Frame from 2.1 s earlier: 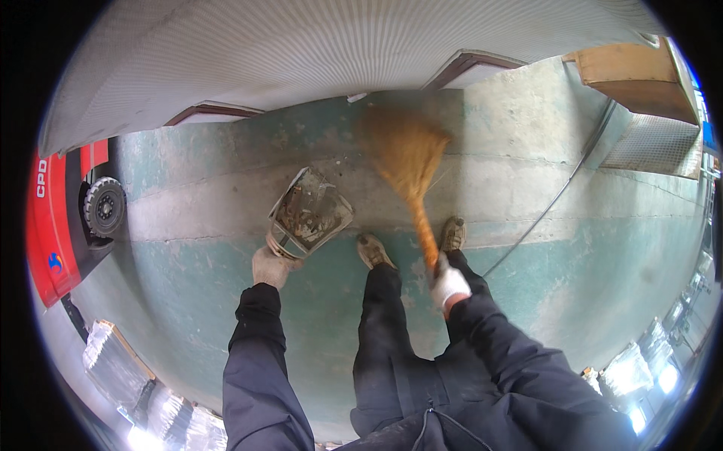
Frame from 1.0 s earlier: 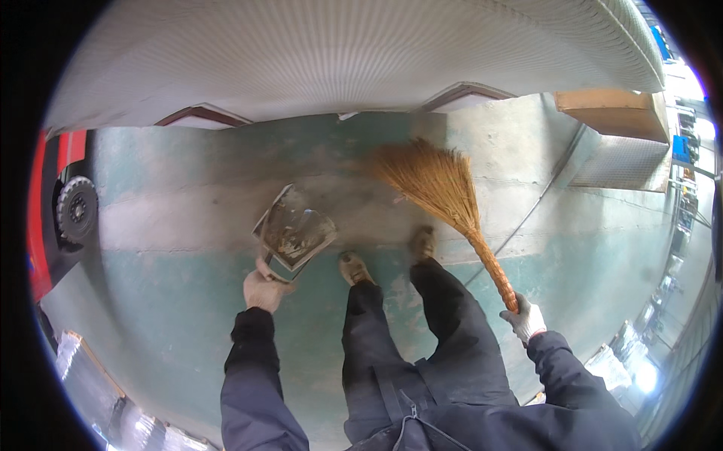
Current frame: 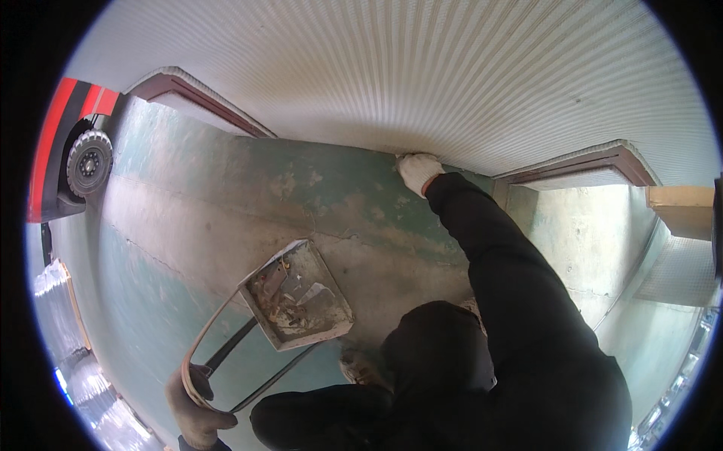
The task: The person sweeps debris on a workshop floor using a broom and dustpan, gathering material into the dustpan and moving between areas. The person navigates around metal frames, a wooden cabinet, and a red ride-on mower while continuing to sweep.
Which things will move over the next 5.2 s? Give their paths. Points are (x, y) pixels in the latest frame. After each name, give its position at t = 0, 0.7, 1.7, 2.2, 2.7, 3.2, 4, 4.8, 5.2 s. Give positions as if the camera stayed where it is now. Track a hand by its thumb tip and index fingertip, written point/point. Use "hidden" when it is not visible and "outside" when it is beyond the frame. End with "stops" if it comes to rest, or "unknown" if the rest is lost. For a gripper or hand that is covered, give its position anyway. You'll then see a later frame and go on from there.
straw broom: (524, 304) (524, 304) (507, 313) (521, 317) (572, 364) (500, 343) (355, 358) (354, 392) outside
long-handled metal dustpan: (296, 298) (305, 303) (277, 311) (281, 303) (278, 324) (284, 324) (255, 324) (248, 333) (277, 389)
white paper scrap: (402, 158) (282, 318) (251, 328) (247, 319) (235, 356) (252, 348) (218, 348) (227, 403) (237, 437)
left hand: (226, 412)/(202, 378) (208, 412)/(191, 379) (214, 422)/(188, 404) (221, 418)/(195, 401) (227, 421)/(220, 391) (248, 384)/(243, 368) (242, 386)/(237, 376) (240, 377)/(237, 369) (237, 449)/(233, 431)
right hand: (403, 170)/(402, 163) (477, 261)/(482, 252) (506, 353)/(526, 344) (517, 375)/(531, 368) (553, 425)/(565, 405) (476, 379)/(474, 377) (347, 415)/(369, 383) outside/(375, 432) outside

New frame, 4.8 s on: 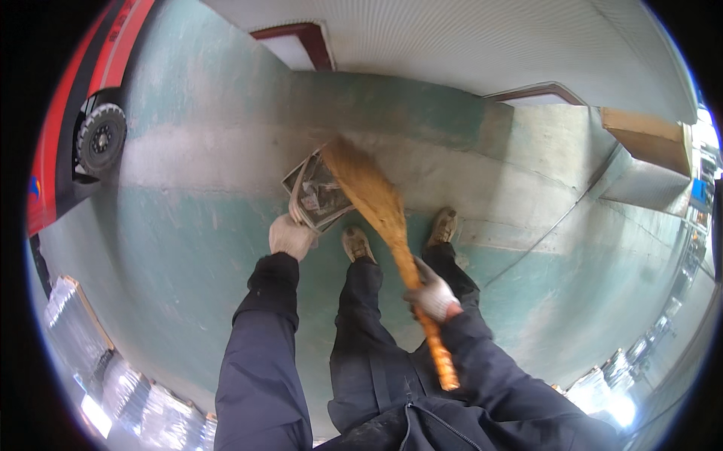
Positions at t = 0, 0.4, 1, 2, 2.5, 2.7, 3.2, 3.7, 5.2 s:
straw broom: (393, 235) (537, 296) (565, 315) (520, 327) (588, 337) (595, 336) (625, 305) (662, 262) (676, 75)
long-handled metal dustpan: (317, 192) (357, 211) (583, 244) (666, 282) (667, 303) (670, 297) (687, 264) (699, 218) hidden
white paper scrap: (326, 212) (337, 225) (572, 255) hidden hidden hidden hidden hidden hidden
left hand: (313, 231)/(307, 228) (323, 285)/(317, 271) (554, 295)/(562, 265) (667, 278)/(665, 274) (669, 298)/(668, 296) (672, 293)/(670, 290) (685, 268)/(685, 262) (697, 221)/(697, 218) unknown
right hand: (405, 298)/(415, 263) (520, 344)/(525, 325) (547, 349)/(547, 336) (503, 333)/(498, 324) (581, 342)/(577, 340) (591, 335)/(588, 334) (629, 288)/(626, 287) (659, 269)/(657, 270) (683, 97)/(681, 97)

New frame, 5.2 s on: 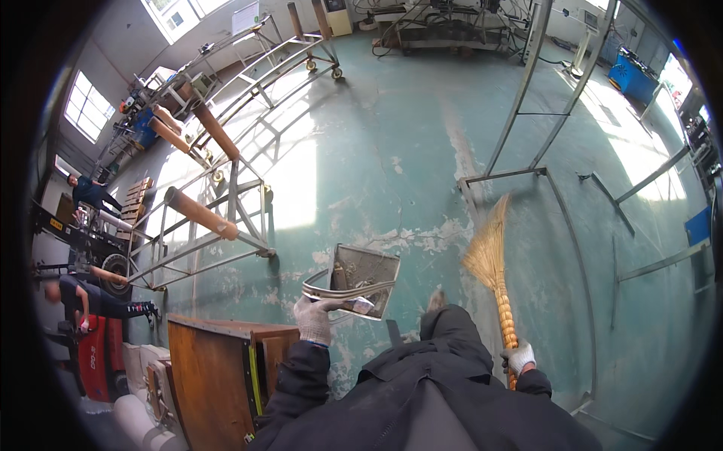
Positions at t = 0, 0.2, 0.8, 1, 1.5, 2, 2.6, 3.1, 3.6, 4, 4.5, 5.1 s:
straw broom: (497, 280) (474, 214) (380, 101) (373, 97) (367, 104) (460, 67) (409, 62) (470, 60) (454, 41) (417, 29) (380, 31) (396, 43)
long-handled metal dustpan: (361, 282) (356, 217) (340, 127) (336, 115) (343, 89) (384, 66) (396, 40) (410, 37) (419, 17) (399, 13) (374, 24) (381, 29)
white paper scrap: (361, 306) (360, 237) (346, 136) (344, 122) (343, 90) (386, 67) (394, 40) (409, 37) (420, 18) (398, 14) (377, 23) (382, 28)
left hand: (334, 301)/(330, 298) (324, 240)/(319, 233) (313, 141)/(307, 140) (313, 127)/(308, 128) (326, 81)/(326, 82) (358, 55)/(357, 56) (371, 28)/(372, 29) (394, 24)/(391, 25) (402, 11)/(399, 13) (391, 12)/(389, 14) (374, 14)/(371, 17) (374, 19)/(371, 21)
right hand: (501, 355)/(506, 347) (493, 272)/(496, 265) (414, 118)/(418, 118) (397, 104)/(401, 105) (389, 105)/(390, 109) (478, 67)/(480, 69) (422, 65)/(423, 69) (487, 61)/(489, 64) (470, 44)/(472, 46) (432, 30)/(434, 32) (393, 32)/(395, 35) (405, 44)/(407, 47)

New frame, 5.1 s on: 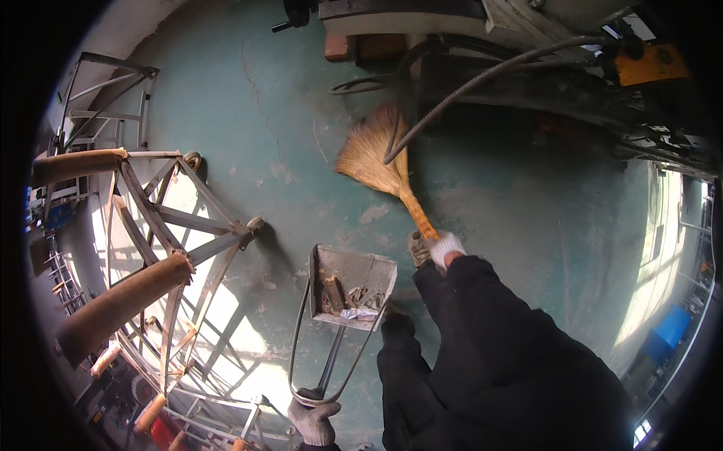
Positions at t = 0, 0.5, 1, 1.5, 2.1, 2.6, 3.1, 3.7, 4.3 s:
straw broom: (398, 183) (412, 161) (476, 191) (513, 164) (542, 171) (575, 237) (531, 217) (577, 241) (601, 303)
long-handled metal dustpan: (351, 289) (372, 275) (388, 291) (456, 283) (541, 274) (561, 238) (529, 279) (571, 250) (607, 243)
white paper scrap: (358, 313) (371, 303) (392, 322) (452, 314) (539, 299) (555, 261) (525, 305) (564, 264) (604, 252)
left hand: (334, 404)/(323, 396) (346, 407)/(332, 397) (365, 401)/(347, 380) (419, 407)/(400, 389) (522, 363)/(509, 344) (535, 358)/(528, 344) (518, 385)/(505, 371) (553, 308)/(550, 293) (608, 257)/(604, 240)
right hand: (427, 236)/(430, 241) (428, 216)/(433, 219) (509, 256)/(510, 253) (529, 220)/(531, 216) (550, 228)/(549, 224) (584, 295)/(584, 288) (543, 265)/(539, 265) (578, 293)/(576, 291) (589, 353)/(588, 352)

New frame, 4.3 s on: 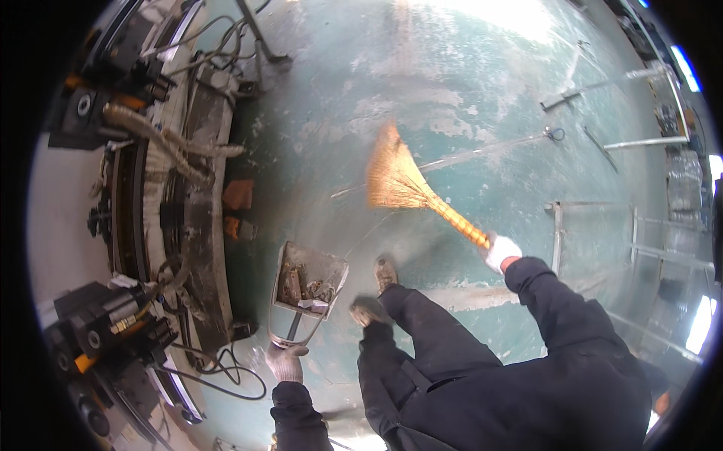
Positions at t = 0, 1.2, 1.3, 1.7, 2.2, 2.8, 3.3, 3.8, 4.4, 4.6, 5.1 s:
straw broom: (427, 197) (509, 173) (531, 176) (567, 161) (465, 77) (425, 50) (363, 28) (297, 66) (308, 85) (313, 128) (298, 166)
long-handled metal dustpan: (310, 282) (351, 242) (358, 226) (379, 173) (392, 178) (419, 182) (434, 204) (437, 202) (434, 180) (440, 182) (438, 187)
white paper scrap: (313, 304) (365, 273) (377, 256) (394, 195) (418, 185) (449, 179) (459, 197) (455, 184) (444, 156) (448, 158) (441, 169)
left hand: (303, 349)/(292, 336) (360, 284)/(347, 267) (365, 264)/(355, 251) (412, 196)/(398, 182) (473, 174)/(450, 167) (500, 191)/(484, 192) (492, 194)/(479, 205) (497, 176)/(492, 192) (487, 170)/(487, 182) (482, 168)/(481, 175) (494, 168)/(494, 171)
right hand: (483, 246)/(487, 236) (502, 247)/(501, 236) (518, 231)/(517, 229) (549, 179)/(546, 183) (455, 105)/(450, 104) (419, 72)/(421, 71) (426, 40)/(419, 44) (350, 31)/(330, 39) (373, 23)/(361, 25) (361, 49)/(345, 54) (318, 118)/(320, 116)

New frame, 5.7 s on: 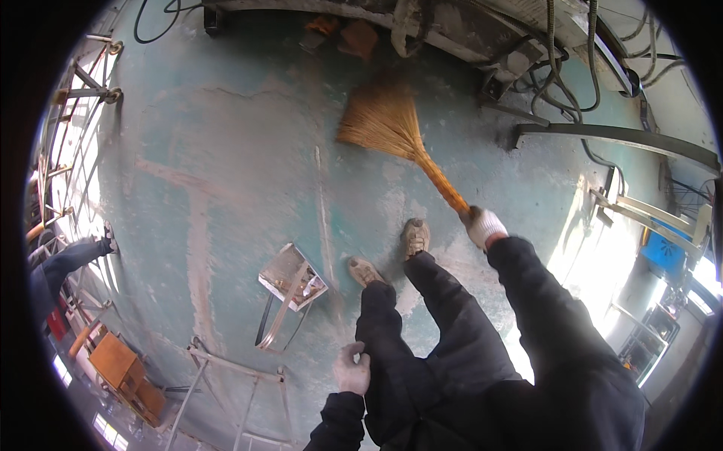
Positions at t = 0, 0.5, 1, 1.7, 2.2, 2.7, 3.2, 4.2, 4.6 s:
straw broom: (416, 152) (434, 87) (464, 117) (475, 191) (403, 186) (292, 196) (428, 239) (493, 185) (561, 257)
left hand: (365, 355)/(361, 346) (380, 364)/(378, 358) (381, 358)/(377, 354) (385, 357)/(381, 351) (384, 358)/(381, 354) (383, 355)/(379, 352) (383, 354)/(379, 350) (411, 359)/(406, 355) (443, 355)/(443, 354)
right hand: (460, 211)/(466, 211) (488, 136)/(492, 142) (490, 180)/(489, 192) (492, 276)/(495, 275) (449, 243)/(458, 245) (362, 250)/(372, 235) (492, 319)/(504, 292) (508, 240)/(508, 235) (561, 341)/(555, 338)

